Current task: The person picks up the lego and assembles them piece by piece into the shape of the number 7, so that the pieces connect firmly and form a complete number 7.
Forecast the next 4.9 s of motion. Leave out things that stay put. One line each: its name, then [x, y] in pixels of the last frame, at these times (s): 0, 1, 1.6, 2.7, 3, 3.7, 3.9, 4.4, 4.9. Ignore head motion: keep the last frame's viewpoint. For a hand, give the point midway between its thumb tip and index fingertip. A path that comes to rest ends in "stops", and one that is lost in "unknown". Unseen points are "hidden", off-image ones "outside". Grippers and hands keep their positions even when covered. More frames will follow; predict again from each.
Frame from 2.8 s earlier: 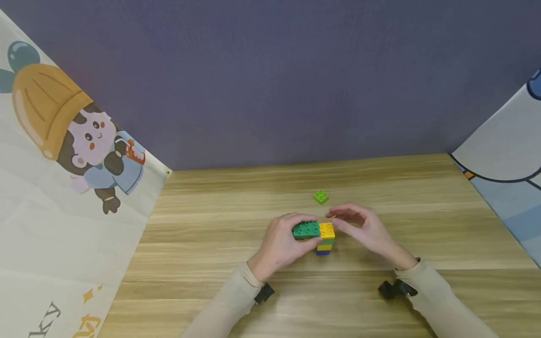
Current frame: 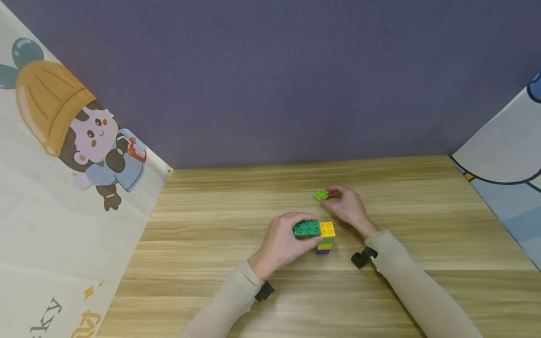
small lime green lego brick: [321, 195] [322, 195] [321, 197] [320, 201] [319, 202] [322, 204] [324, 204] [328, 215] [328, 223]
right hand: [327, 196] [326, 198] [326, 199] [326, 203] [326, 205] [329, 205] [331, 205] [337, 216] [336, 224]

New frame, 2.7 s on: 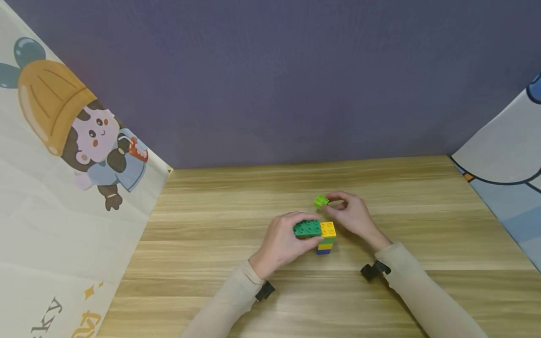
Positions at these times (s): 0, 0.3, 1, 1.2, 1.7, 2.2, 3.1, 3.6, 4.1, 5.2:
small lime green lego brick: [321, 201] [321, 202] [323, 204] [325, 204] [329, 214] [329, 223] stops
left hand: [324, 231] [324, 230] [324, 230] [324, 230] [325, 231] [324, 231] [324, 232] [325, 232] [320, 231] [303, 237]
right hand: [328, 203] [327, 205] [330, 205] [332, 205] [338, 216] [338, 224] [335, 230] stops

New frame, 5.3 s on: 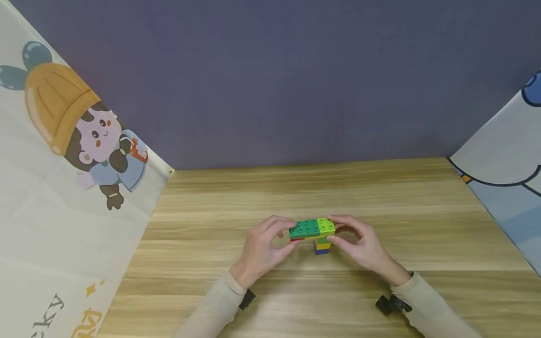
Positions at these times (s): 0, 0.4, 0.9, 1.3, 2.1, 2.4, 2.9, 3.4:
small lime green lego brick: [326, 225] [326, 225] [324, 223] [323, 217] [319, 201] [317, 199] [315, 203] [314, 204]
multicolored lego number 7 assembly: [320, 237] [320, 236] [320, 235] [319, 231] [319, 216] stops
left hand: [300, 237] [299, 236] [299, 235] [297, 227] [297, 207] [295, 204] [296, 206] [296, 209]
right hand: [332, 231] [332, 236] [332, 237] [332, 234] [328, 224] [326, 220] stops

